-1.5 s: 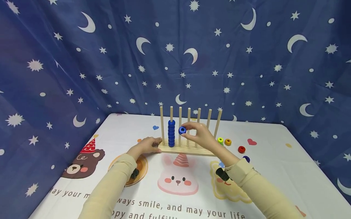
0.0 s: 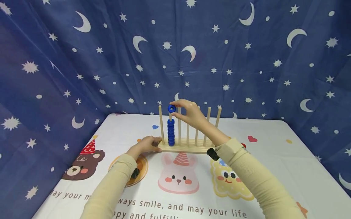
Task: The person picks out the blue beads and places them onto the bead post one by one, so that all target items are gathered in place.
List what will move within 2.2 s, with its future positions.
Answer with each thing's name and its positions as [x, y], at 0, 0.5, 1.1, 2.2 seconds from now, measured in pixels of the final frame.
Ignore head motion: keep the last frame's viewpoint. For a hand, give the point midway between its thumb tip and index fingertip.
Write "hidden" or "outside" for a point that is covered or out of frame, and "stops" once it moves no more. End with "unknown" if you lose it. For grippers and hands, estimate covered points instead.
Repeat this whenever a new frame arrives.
blue wooden bead: [172, 109] [172, 105] [171, 104] [171, 118]

